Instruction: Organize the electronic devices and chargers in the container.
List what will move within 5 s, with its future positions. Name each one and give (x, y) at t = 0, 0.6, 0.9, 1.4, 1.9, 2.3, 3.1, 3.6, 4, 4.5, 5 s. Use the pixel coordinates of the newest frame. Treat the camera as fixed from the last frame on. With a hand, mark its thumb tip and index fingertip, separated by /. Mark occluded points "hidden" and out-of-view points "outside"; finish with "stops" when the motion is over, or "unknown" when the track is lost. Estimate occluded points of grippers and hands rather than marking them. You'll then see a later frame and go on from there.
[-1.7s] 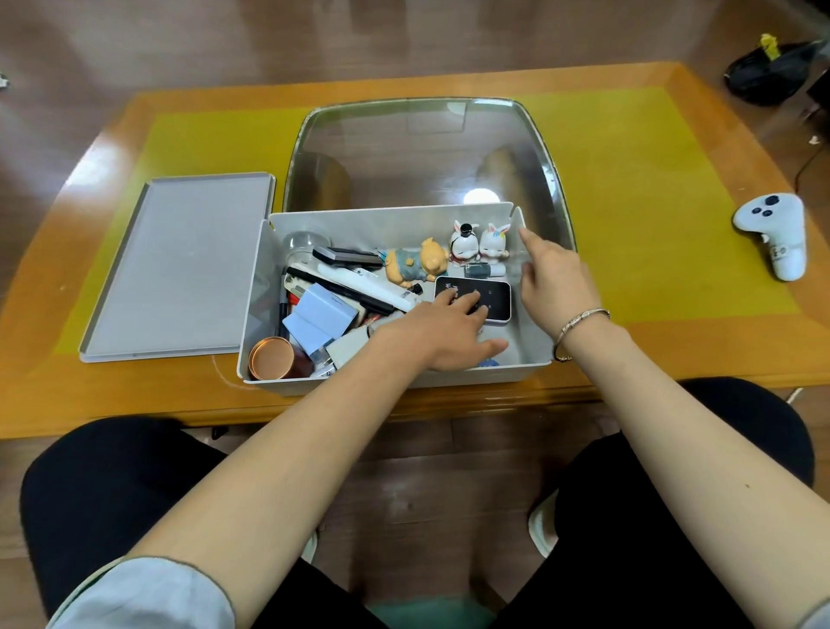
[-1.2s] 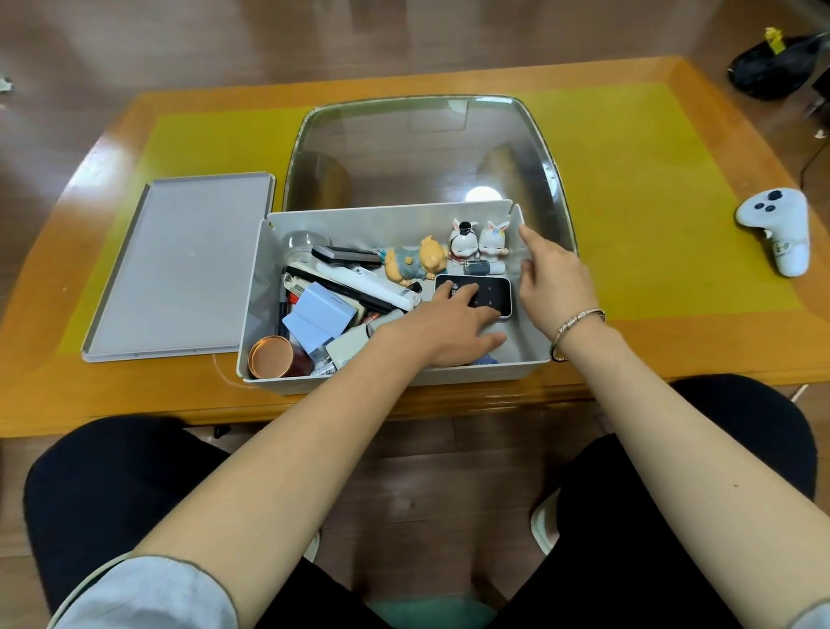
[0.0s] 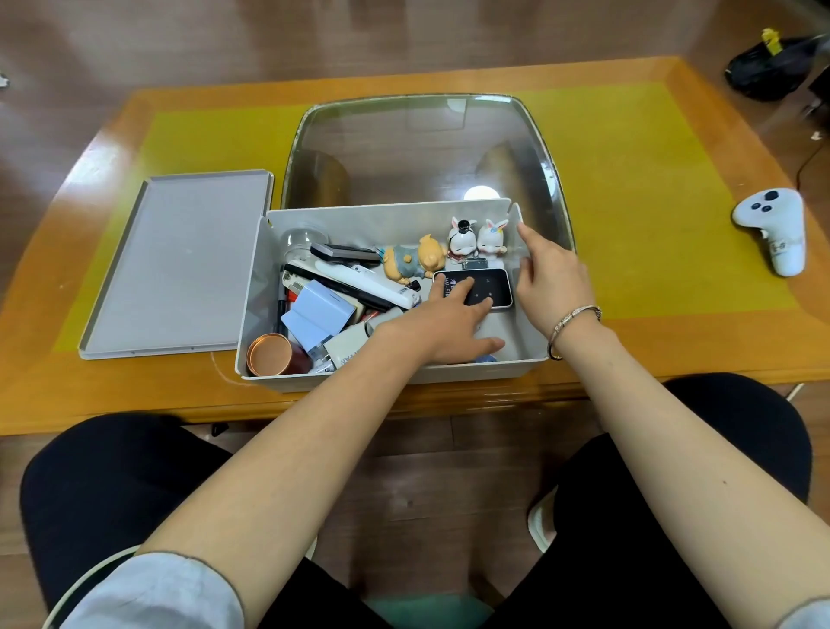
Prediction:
black-screen pocket device with white rim: (473, 289) (472, 290) (472, 290) (457, 290) stops
slim black and gray device: (345, 253) (345, 253) (345, 253) (345, 253) (357, 256) (304, 221) (279, 245) (300, 271) (288, 279) (277, 271) hidden
blue dotted eraser: (478, 354) (478, 354) (478, 354) (478, 354) (478, 354) (478, 354) (478, 354) (478, 354) (478, 354) (478, 354) (453, 337)
left hand: (499, 338)/(488, 293) (492, 348)/(483, 301) (471, 325)/(460, 279) (442, 309)/(409, 264) (317, 259)/(335, 237) (274, 229)/(270, 213) (250, 262)/(246, 247) (281, 298)/(278, 282) (286, 316)/(275, 298) (326, 325)/(342, 285) (327, 325)/(324, 290)
right hand: (528, 258)/(519, 217) (528, 259)/(518, 217) (512, 263)/(497, 227) (470, 301)/(463, 272) (435, 257)/(422, 244) (381, 238)/(375, 239) (356, 278)/(357, 268) (414, 262)/(408, 247) (416, 261)/(405, 244) (458, 351)/(462, 322) (459, 355)/(461, 328)

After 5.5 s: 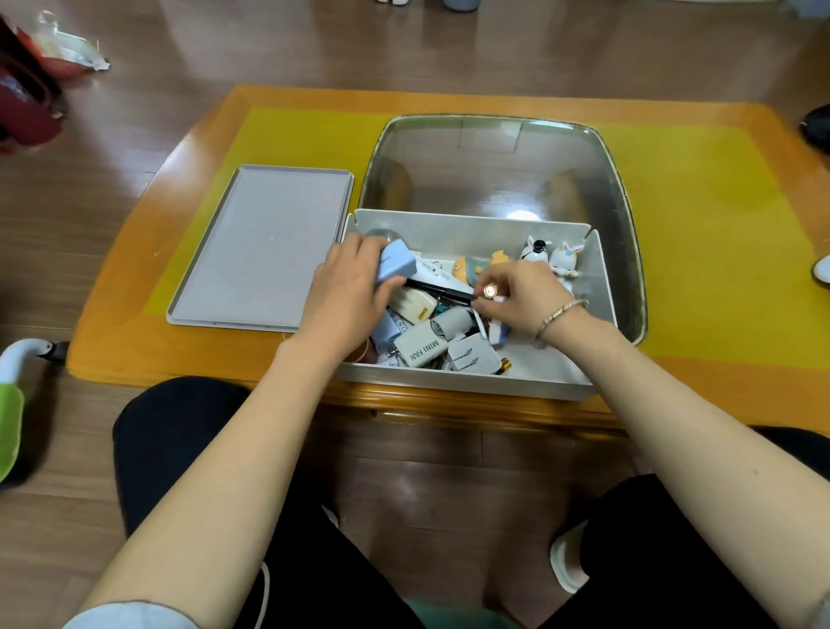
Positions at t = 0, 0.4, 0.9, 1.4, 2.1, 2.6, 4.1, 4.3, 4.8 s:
light blue charger: (396, 261) (390, 250) (538, 262) (555, 272) (559, 268) (556, 271) (573, 260) stops
white plug charger: (475, 355) (475, 355) (475, 355) (492, 351) (416, 264) stops
black pen: (440, 291) (427, 274) (485, 271) stops
left hand: (400, 274)/(385, 245) (389, 267)/(380, 236) (491, 345)/(504, 267) (487, 363)/(503, 326) (487, 354)/(524, 318) (496, 351)/(527, 349) (476, 275)/(487, 279) (444, 234)/(445, 229) (508, 349)/(511, 321)
right hand: (472, 300)/(475, 297) (443, 251)/(444, 232) (534, 269)/(549, 249) (552, 285)/(567, 260) (556, 281)/(573, 254) (553, 283)/(572, 255) (570, 275)/(591, 245) stops

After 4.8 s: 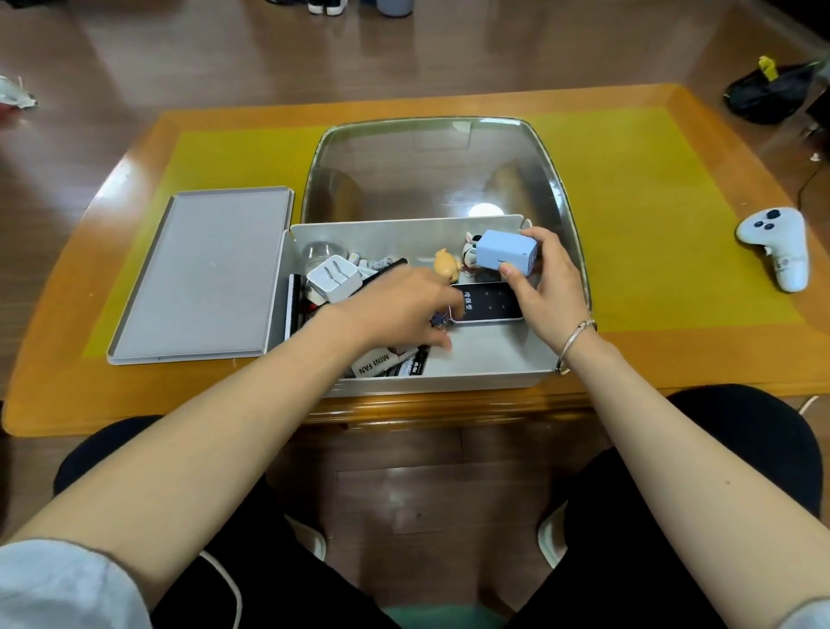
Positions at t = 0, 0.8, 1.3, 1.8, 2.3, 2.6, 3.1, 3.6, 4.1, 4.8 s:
light blue charger: (506, 252) (505, 252) (506, 251) (493, 258) (475, 286) (467, 294) (475, 288) (477, 292) (476, 292) (454, 287)
black and gold battery: hidden (476, 370) (372, 248) (371, 253) stops
left hand: (454, 346)/(455, 317) (472, 354)/(475, 360) (376, 243)/(367, 241) (420, 251)/(416, 243) (472, 304)/(458, 258) (488, 312)/(451, 287) (480, 310)/(467, 261) (466, 310)/(458, 257) (460, 306)/(452, 266) (449, 308)/(434, 281)
right hand: (504, 264)/(522, 233) (504, 264)/(522, 232) (504, 265)/(522, 234) (494, 276)/(509, 241) (471, 311)/(489, 275) (463, 320)/(469, 278) (475, 308)/(477, 273) (482, 294)/(475, 267) (482, 298)/(488, 266) (481, 294)/(490, 254)

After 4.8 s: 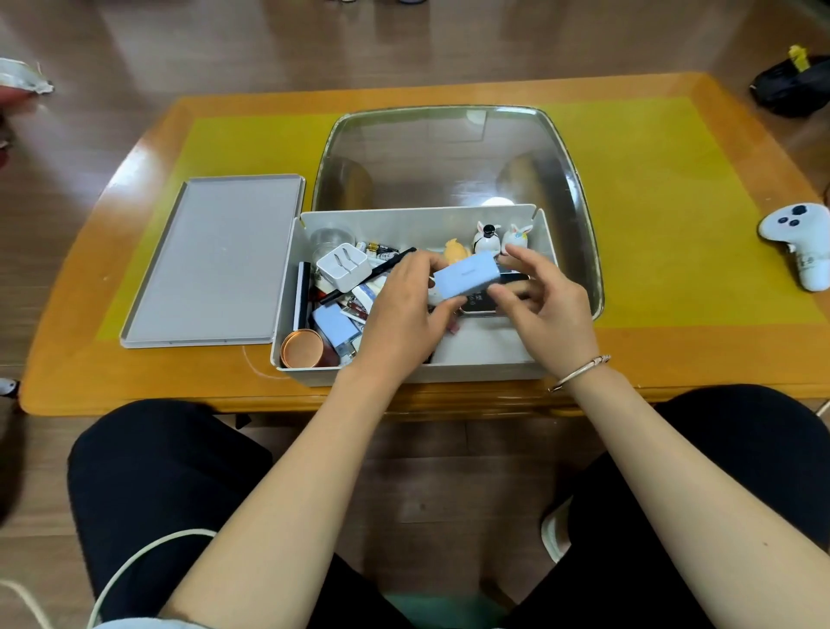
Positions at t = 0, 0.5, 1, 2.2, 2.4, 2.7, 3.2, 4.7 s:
light blue charger: (464, 278) (499, 295) (501, 332) (536, 338) (535, 339) (529, 330) stops
left hand: (458, 299)/(444, 271) (498, 322)/(505, 251) (498, 354)/(497, 314) (556, 388)/(526, 302) (554, 388)/(528, 322) (531, 371)/(538, 334) (516, 358)/(496, 314) (288, 301)/(283, 267)
right hand: (492, 286)/(502, 245) (501, 279)/(509, 247) (554, 277)/(573, 244) (558, 275)/(551, 258) (559, 275)/(551, 258) (559, 276)/(552, 258) (541, 269)/(548, 239) (330, 292)/(325, 239)

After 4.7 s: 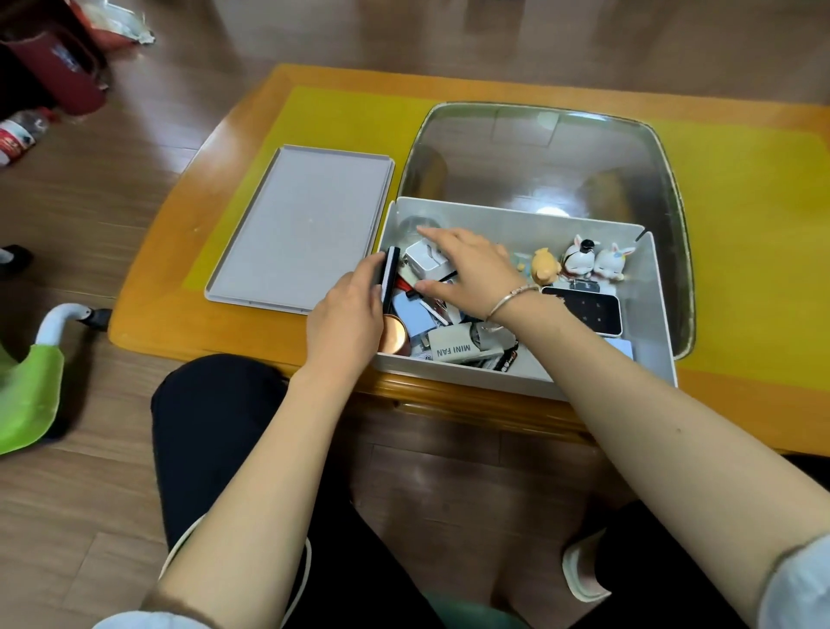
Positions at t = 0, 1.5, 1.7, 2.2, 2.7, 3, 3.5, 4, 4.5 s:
light blue charger: (414, 314) (409, 316) (406, 315) (433, 275) (495, 276) (517, 299) (563, 311) (557, 319) (571, 310)
white plug charger: (427, 259) (460, 243) stops
left hand: (375, 283)/(376, 248) (373, 286)/(371, 251) (373, 286)/(372, 252) (376, 281)/(373, 258) (501, 288)/(487, 274) (520, 321)/(516, 278) (548, 323)/(551, 285) (550, 339)/(556, 300) (546, 320)/(533, 295)
right hand: (417, 281)/(420, 227) (415, 337)/(405, 294) (415, 329)/(406, 290) (420, 313)/(433, 251) (479, 314)/(508, 253) (522, 324)/(526, 276) (552, 337)/(572, 304) (547, 342)/(567, 294) (556, 328)/(575, 292)

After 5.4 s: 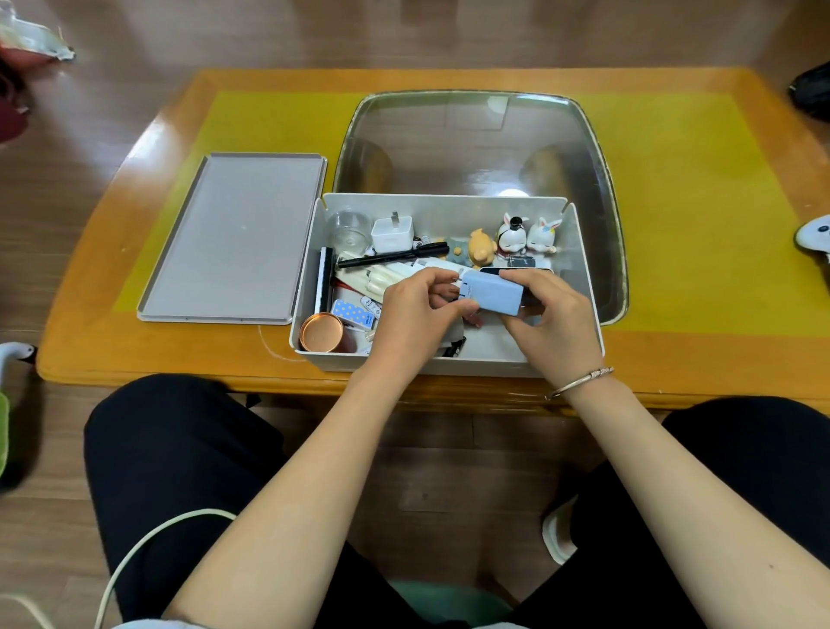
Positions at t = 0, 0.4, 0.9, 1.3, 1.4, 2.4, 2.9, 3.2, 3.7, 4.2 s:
light blue charger: (492, 292) (497, 285) (493, 280) (501, 292) (497, 298) (473, 295) (497, 301) (517, 323) (527, 328) (531, 335)
left hand: (467, 299)/(456, 279) (479, 312)/(468, 259) (483, 302)/(482, 279) (498, 327)/(490, 270) (499, 340)/(499, 259) (487, 326)/(472, 266) (501, 333)/(495, 275) (521, 351)/(511, 302) (557, 343)/(519, 312) (546, 389)/(526, 315)
right hand: (495, 311)/(501, 273) (501, 290)/(513, 258) (523, 275)/(511, 247) (509, 286)/(510, 260) (506, 289)/(509, 266) (551, 333)/(539, 307) (561, 308)/(578, 257) (537, 343)/(552, 307) (545, 347)/(548, 313) (555, 337)/(547, 307)

